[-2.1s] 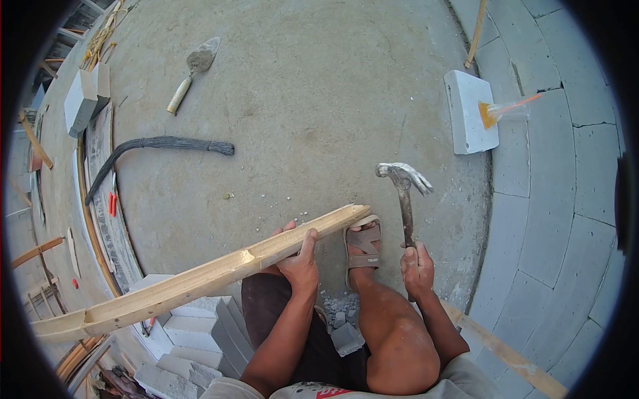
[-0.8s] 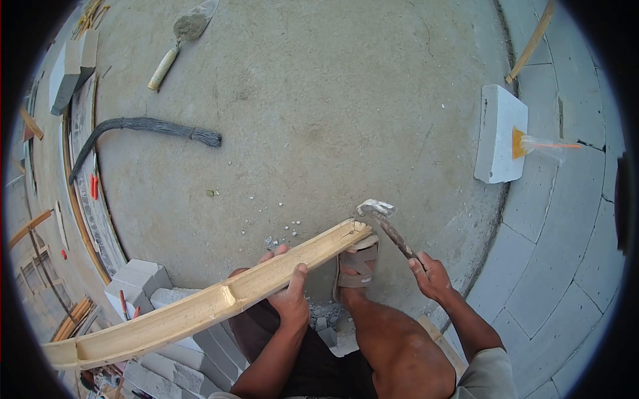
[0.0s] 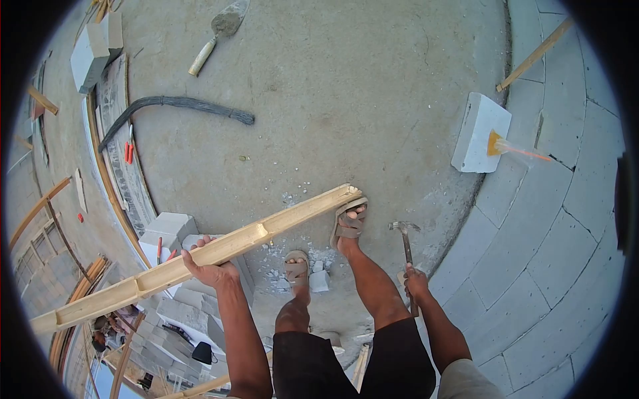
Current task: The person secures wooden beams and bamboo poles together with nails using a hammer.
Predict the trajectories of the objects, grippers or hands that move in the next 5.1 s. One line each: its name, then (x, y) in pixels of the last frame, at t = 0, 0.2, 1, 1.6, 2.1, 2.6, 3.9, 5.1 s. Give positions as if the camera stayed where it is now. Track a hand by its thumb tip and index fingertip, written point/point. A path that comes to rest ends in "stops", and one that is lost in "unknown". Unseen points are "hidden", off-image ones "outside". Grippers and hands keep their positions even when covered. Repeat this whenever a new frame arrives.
claw hammer: (407, 252) (416, 262) (421, 251) (427, 245) (406, 283) (361, 317) (277, 335) (273, 338)
long split bamboo pole: (180, 269) (182, 271) (198, 281) (195, 277) (289, 363) stops
left hand: (181, 254)/(195, 248) (183, 254)/(196, 249) (185, 252)/(197, 246) (183, 254)/(198, 246) (218, 323)/(207, 304) (298, 374)/(307, 366) (329, 345)/(331, 344) (331, 340)/(329, 336)
right hand: (409, 262)/(406, 276) (418, 275)/(420, 288) (424, 269)/(432, 286) (429, 266)/(436, 284) (400, 301)/(417, 309) (372, 338)/(397, 321) (278, 343)/(274, 337) (272, 344)/(270, 341)

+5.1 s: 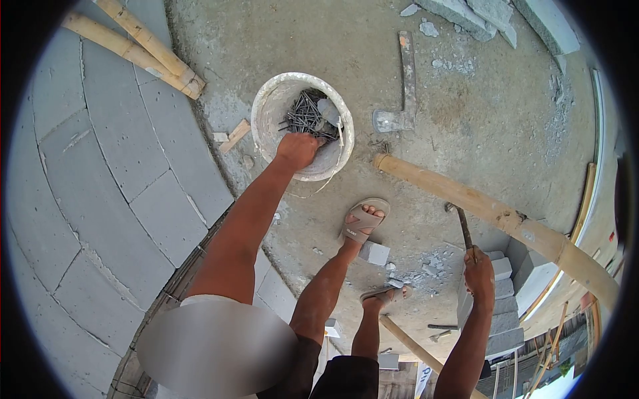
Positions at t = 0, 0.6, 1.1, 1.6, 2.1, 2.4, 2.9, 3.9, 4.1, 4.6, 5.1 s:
claw hammer: (466, 234) (462, 229) (463, 230) (464, 229) (464, 231) (464, 230) (465, 232) (500, 387) (521, 391) (567, 372) (572, 361)
left hand: (311, 148)/(320, 143) (334, 140)/(328, 137) (328, 146)/(321, 145) (333, 137)/(330, 134) (308, 129)/(301, 126) (309, 125)/(304, 121) (286, 118)/(286, 118) (479, 363)/(480, 344) unknown
right hand: (467, 257)/(469, 255) (466, 252)/(467, 255) (466, 254)/(467, 255) (466, 252)/(467, 255) (465, 253)/(466, 255) (466, 253)/(466, 255) (464, 251)/(466, 254) outside/(465, 398) outside unknown

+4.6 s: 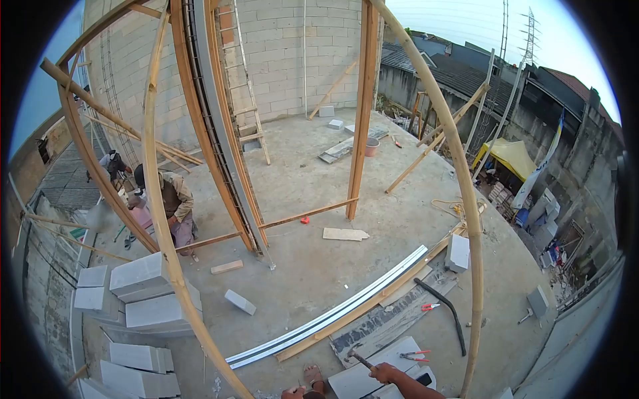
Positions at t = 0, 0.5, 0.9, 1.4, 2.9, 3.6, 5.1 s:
claw hammer: (363, 362) (373, 306) (374, 284) (376, 192) (376, 15) (371, 15) (356, 1)
long split bamboo pole: (463, 175) (463, 175) (463, 175) (463, 175) (397, 28) (377, 24) (391, 12)
left hand: (299, 387)/(298, 383) (280, 330)/(280, 332) (276, 269)/(276, 272) (307, 179)/(306, 181) outside outside outside
right hand: (369, 374)/(377, 376) (369, 318)/(374, 326) (360, 292)/(365, 297) (370, 200)/(376, 208) (372, 36)/(379, 26) (370, 31)/(373, 21) (364, 11)/(357, 2)

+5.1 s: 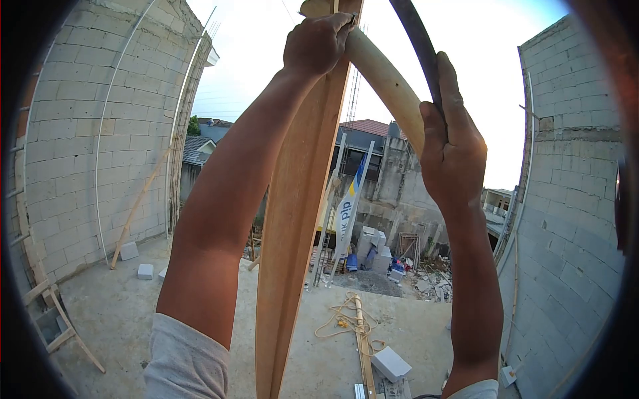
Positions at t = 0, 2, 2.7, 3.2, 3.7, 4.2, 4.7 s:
claw hammer: (424, 55) hidden (516, 226) (374, 44) (320, 7) (340, 7) (344, 18)
long split bamboo pole: (411, 118) hidden (393, 170) (387, 123) (370, 99) (354, 101) (351, 97)
steel nail: (352, 20) hidden hidden hidden (337, 1) (328, 2) (328, 1)

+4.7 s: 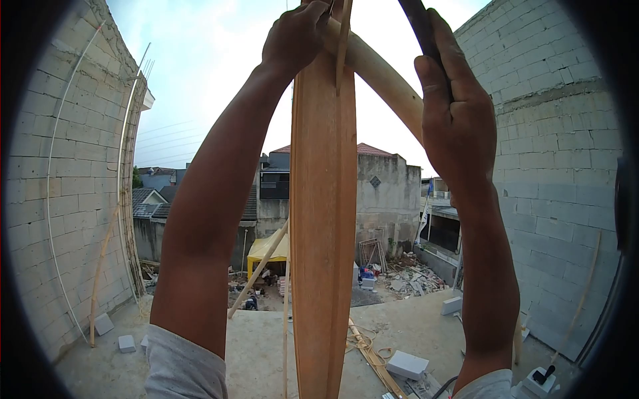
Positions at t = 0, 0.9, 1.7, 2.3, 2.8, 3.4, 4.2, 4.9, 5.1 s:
claw hammer: (421, 28) (493, 9) (375, 39) (459, 112) (473, 167) (469, 155) (460, 153) (471, 139) (461, 146)
long split bamboo pole: (414, 115) (421, 122) (381, 80) (444, 157) stops
left hand: (326, 10)/(322, 12) (323, 9)/(321, 12) (323, 13)/(323, 10) (330, 45)/(312, 65) (340, 34)/(328, 58) (345, 32)/(324, 58) (342, 40)/(314, 68) stops
right hand: (430, 56)/(447, 16) (464, 20)/outside (389, 78)/(395, 48) (460, 176)/(474, 135) (471, 226)/(483, 193) (466, 203)/(479, 172) (459, 179)/(466, 157) (468, 173)/(477, 150) (462, 177)/(467, 157)

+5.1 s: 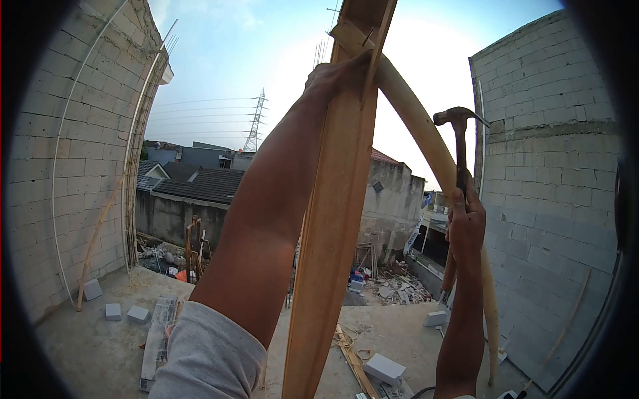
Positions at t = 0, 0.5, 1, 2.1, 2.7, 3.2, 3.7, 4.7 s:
claw hammer: (461, 168) (460, 168) (497, 65) (464, 64) (460, 94) (441, 138) (442, 155) (456, 122)
right hand: (458, 195)/(466, 178) (456, 196)/(465, 176) (472, 118)/(501, 89) (450, 107)/(477, 78) (453, 147)/(472, 115) (438, 166)/(451, 148) (437, 180)/(446, 165) (451, 163)/(466, 134)

